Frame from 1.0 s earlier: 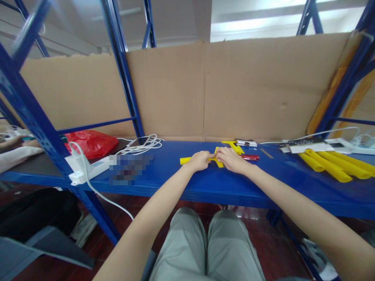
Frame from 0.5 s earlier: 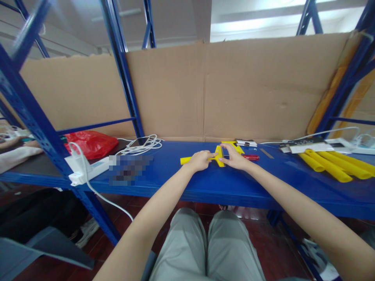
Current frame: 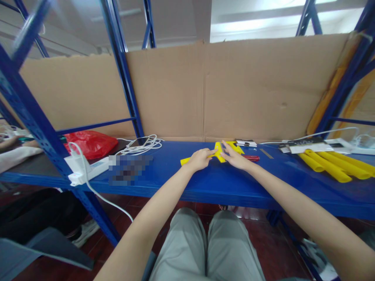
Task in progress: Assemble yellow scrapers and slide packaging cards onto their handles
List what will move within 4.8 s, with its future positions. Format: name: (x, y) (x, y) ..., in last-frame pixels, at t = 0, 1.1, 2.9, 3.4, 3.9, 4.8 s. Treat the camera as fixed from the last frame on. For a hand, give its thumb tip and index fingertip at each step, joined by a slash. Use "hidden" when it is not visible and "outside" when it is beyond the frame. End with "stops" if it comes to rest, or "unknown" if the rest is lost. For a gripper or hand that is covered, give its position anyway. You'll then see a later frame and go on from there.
yellow plastic scraper: (205, 157) (197, 150) (201, 161) (202, 162) (207, 166) (207, 167)
left hand: (210, 157)/(217, 150) (205, 139)/(203, 128) (211, 151)/(211, 141) (214, 153)/(215, 143) (218, 157)/(220, 148) (221, 157)/(225, 149)

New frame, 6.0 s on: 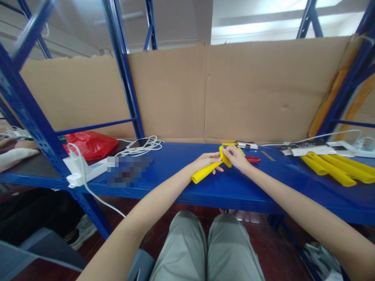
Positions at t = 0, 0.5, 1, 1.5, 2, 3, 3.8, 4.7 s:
yellow plastic scraper: (209, 169) (208, 169) (207, 169) (199, 154) (194, 157) (195, 160) stops
red-handled screwdriver: (249, 159) (249, 159) (249, 159) (249, 159) (239, 158) (240, 151) (241, 152) (240, 155)
left hand: (223, 160)/(226, 152) (222, 160)/(226, 153) (222, 160)/(227, 152) (207, 145)/(208, 136) (201, 148)/(200, 141) (203, 152)/(204, 144) stops
right hand: (221, 148)/(226, 155) (222, 149)/(223, 153) (224, 148)/(226, 154) (230, 144)/(233, 147) (237, 159)/(238, 160) (239, 154)/(240, 156) (239, 154)/(241, 156) (236, 156)/(239, 160)

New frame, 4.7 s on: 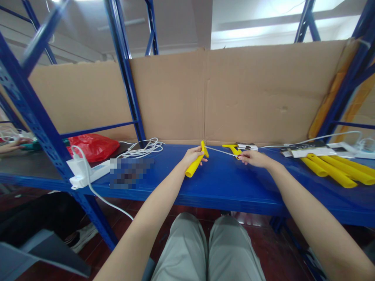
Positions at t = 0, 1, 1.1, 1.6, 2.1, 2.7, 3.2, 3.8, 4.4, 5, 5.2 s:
right hand: (236, 158)/(240, 162) (234, 162)/(241, 165) (234, 165)/(240, 162) (236, 156)/(240, 159) (239, 154)/(240, 154) (240, 154)/(240, 155) (240, 154)/(239, 152) (238, 155)/(238, 153) stops

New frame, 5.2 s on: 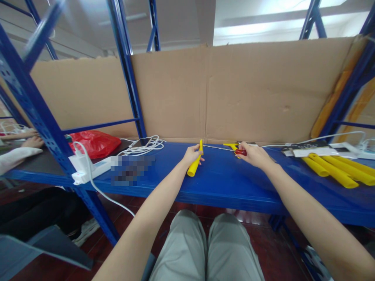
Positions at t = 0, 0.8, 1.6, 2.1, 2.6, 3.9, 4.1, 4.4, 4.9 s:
right hand: (237, 153)/(239, 151) (237, 155)/(240, 154) (236, 154)/(239, 156) (237, 155)/(239, 154) (237, 155)/(239, 153) (236, 154)/(238, 155) (236, 154)/(238, 155) (236, 156)/(238, 158) (237, 157)/(239, 160)

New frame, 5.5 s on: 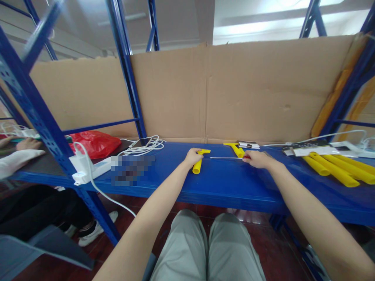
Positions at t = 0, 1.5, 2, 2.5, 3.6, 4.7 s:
red-handled screwdriver: (244, 158) (255, 161) stops
black and white packaging card: (249, 145) (249, 145) (247, 144) hidden (210, 131) (212, 141)
left hand: (203, 157)/(202, 150) (201, 154)/(203, 149) (203, 153)/(205, 148) (202, 154)/(205, 149) (201, 139)/(204, 138) (204, 146)/(204, 142)
right hand: (243, 158)/(244, 160) (253, 149)/(252, 148) (249, 148)/(248, 147) unknown

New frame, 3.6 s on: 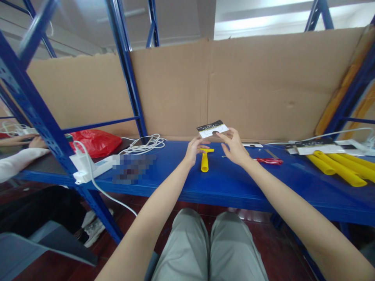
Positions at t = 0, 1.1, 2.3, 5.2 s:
black and white packaging card: (212, 129) (214, 139) (221, 140) (208, 146)
left hand: (202, 138)/(206, 136) (205, 145)/(206, 140) (210, 155)/(202, 152) unknown
right hand: (223, 144)/(214, 133) (224, 138)/(227, 140) (230, 138)/(230, 139) (216, 146)/(222, 149)

